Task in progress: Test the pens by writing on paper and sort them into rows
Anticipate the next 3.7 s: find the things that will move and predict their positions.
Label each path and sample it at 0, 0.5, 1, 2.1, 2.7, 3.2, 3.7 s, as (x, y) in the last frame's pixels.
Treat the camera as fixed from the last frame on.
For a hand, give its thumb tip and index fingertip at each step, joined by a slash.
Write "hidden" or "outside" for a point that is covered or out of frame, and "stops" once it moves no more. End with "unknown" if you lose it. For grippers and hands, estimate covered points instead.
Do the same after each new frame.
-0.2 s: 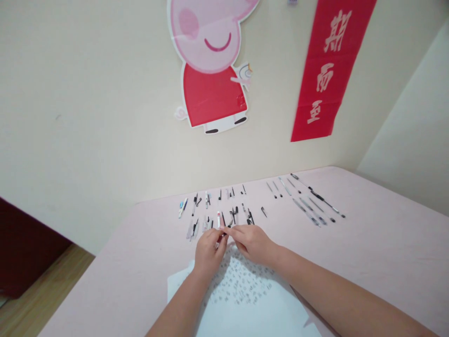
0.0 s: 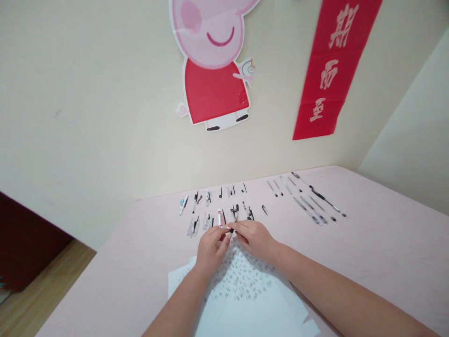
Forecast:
clear pen with black grip: (232, 231) (254, 219) (257, 236) (257, 260) (258, 267) stops
white paper with scribbles: (247, 292) (247, 292) (241, 304) (236, 302) (240, 291) stops
left hand: (229, 234)/(231, 233) (228, 238)/(232, 237) (224, 249)/(227, 246) (232, 247)/(235, 238) (236, 276)/(241, 267) stops
right hand: (239, 234)/(227, 227) (243, 225)/(238, 226) (242, 246)/(239, 249) (245, 282)/(241, 280) (249, 283)/(245, 287) stops

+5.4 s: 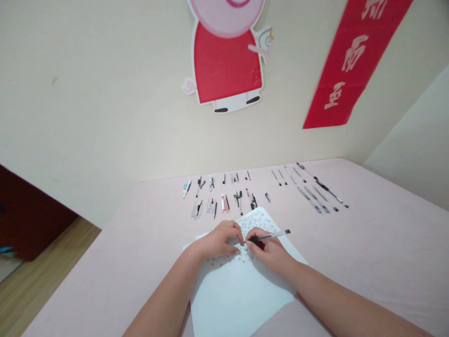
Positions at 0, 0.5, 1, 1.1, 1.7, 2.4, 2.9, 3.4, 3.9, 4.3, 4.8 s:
clear pen with black grip: (269, 236) (266, 259) (256, 231) (262, 221) (270, 197) (271, 196) (243, 229) (265, 213) (258, 209) (253, 213) (253, 213)
pen cap with black clip: (267, 198) (267, 198) (267, 198) (267, 198) (267, 198) (264, 190) (235, 214) (233, 214) (232, 214) (231, 217) (231, 218)
left hand: (240, 254)/(245, 247) (239, 245)/(246, 243) (239, 246)/(246, 246) (238, 245)/(245, 245) (244, 236)/(241, 241) (243, 228)/(238, 235) (234, 218)/(236, 221) (233, 217)/(230, 217) (232, 217)/(230, 217) (233, 219)/(232, 219) (232, 221)/(230, 222)
right hand: (249, 243)/(246, 244) (245, 237)/(234, 232) (245, 219)/(237, 219) (258, 208)/(250, 208) (267, 196)/(271, 189) (266, 191)/(268, 187) (239, 222)/(233, 213) (247, 204)/(239, 200) (248, 202)/(234, 205) (243, 206)/(229, 207) (240, 208)/(226, 209)

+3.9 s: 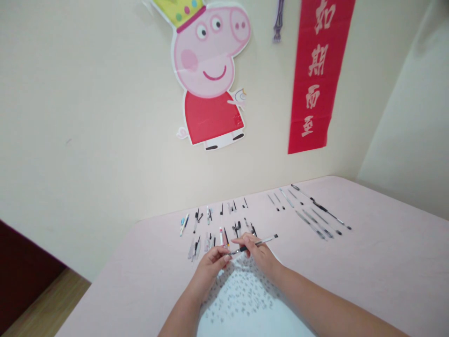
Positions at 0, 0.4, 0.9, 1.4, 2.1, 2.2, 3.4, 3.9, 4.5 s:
clear pen with black grip: (257, 243) (252, 249) (252, 249) (252, 250) (252, 250) (253, 251) (242, 251) (244, 257) (296, 229)
pen cap with black clip: (230, 253) (230, 256) (230, 257) (230, 256) (230, 255) (231, 255) (227, 253) (232, 253) (282, 217)
left hand: (231, 256)/(230, 256) (232, 258)/(232, 258) (231, 261)/(230, 261) (232, 261)/(230, 262) (232, 261)/(231, 263) (232, 261)/(230, 263) (225, 248)/(226, 256) stops
right hand: (245, 237)/(232, 242) (240, 242)/(227, 244) (238, 246)/(224, 247) (237, 248)/(223, 249) (237, 249)/(223, 250) (237, 249)/(223, 251) (247, 254)/(246, 255) (255, 262)/(255, 263) (300, 230)/(298, 230)

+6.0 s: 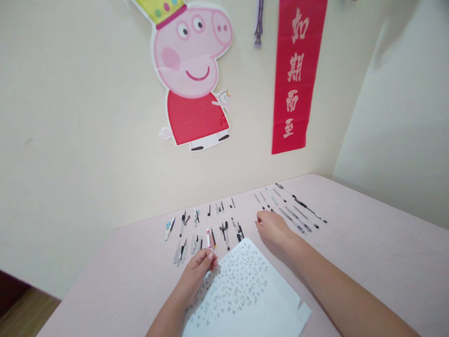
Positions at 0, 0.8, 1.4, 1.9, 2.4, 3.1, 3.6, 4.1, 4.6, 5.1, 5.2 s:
clear pen with black grip: (274, 226) (283, 224) stops
clear pen barrel with black grip: (236, 230) (235, 229) (232, 230) (207, 256) (205, 255) (200, 252) (186, 247) (181, 247) (182, 246) (190, 249) (193, 250)
thin black ink refill: (241, 230) (241, 230) (241, 230) (241, 230) (241, 230) (243, 231) (228, 241) (222, 248) (224, 248) (220, 250) (214, 251)
left hand: (215, 253)/(217, 263) (220, 258)/(218, 268) (222, 261)/(220, 270) (214, 254)/(219, 252) (211, 251)/(217, 252) (210, 251)/(212, 247) (197, 245)/(199, 244) (191, 243)/(193, 244) (193, 243)/(194, 246) (202, 246)/(204, 247) (205, 249)/(209, 248)
right hand: (258, 222)/(260, 224) (240, 236)/(243, 241) (239, 238)/(243, 242) (224, 261)/(230, 260) (248, 232)/(247, 233) (251, 233)/(252, 234) (239, 240)/(237, 243) (236, 249)/(235, 251) (237, 248)/(236, 251) (235, 249)/(233, 252) (232, 251)/(230, 253)

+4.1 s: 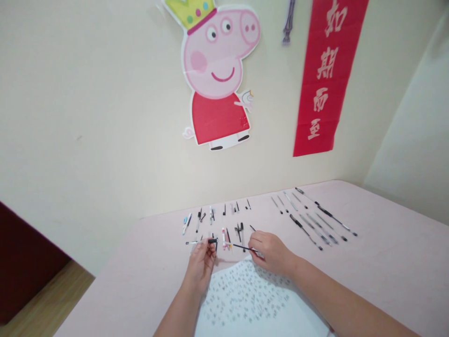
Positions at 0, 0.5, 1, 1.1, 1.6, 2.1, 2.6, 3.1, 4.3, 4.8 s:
clear pen barrel with black grip: (201, 242) (203, 241) (211, 245) (214, 247) (223, 254) (219, 252) (218, 249) (218, 248) (220, 250) (222, 251)
thin black ink refill: (247, 248) (248, 249) (244, 250) (238, 251) (228, 256) (226, 254) (223, 248) (224, 246) (225, 249) hidden
left hand: (209, 239)/(210, 241) (210, 240)/(211, 242) (219, 244)/(221, 245) (223, 247)/(225, 247) (230, 257)/(232, 253) (228, 255)/(231, 251) (225, 250)/(229, 246) (225, 249)/(228, 246) (228, 251)/(230, 247) (229, 252)/(231, 248)
right hand: (253, 251)/(252, 253) (254, 250)/(252, 253) (252, 251)/(250, 254) (249, 252)/(247, 254) (242, 260)/(239, 249) (259, 233)/(254, 231) (259, 240)/(255, 240) (260, 239)/(254, 236) (249, 254)/(246, 253) (247, 254)/(244, 255)

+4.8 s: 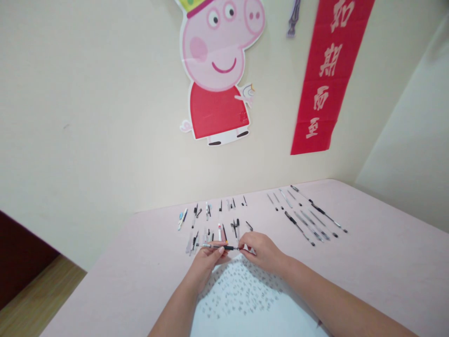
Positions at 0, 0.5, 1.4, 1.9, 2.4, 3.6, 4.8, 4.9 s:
clear pen barrel with black grip: (218, 247) (219, 248) (220, 249) (219, 249) (219, 248) (220, 249) (229, 251) (232, 244)
left hand: (225, 249)/(227, 244) (225, 249)/(227, 245) (226, 252)/(227, 246) (226, 251)/(228, 246) (226, 251)/(227, 246) (226, 251)/(228, 245) (234, 261)/(234, 251) (234, 259)/(234, 250)

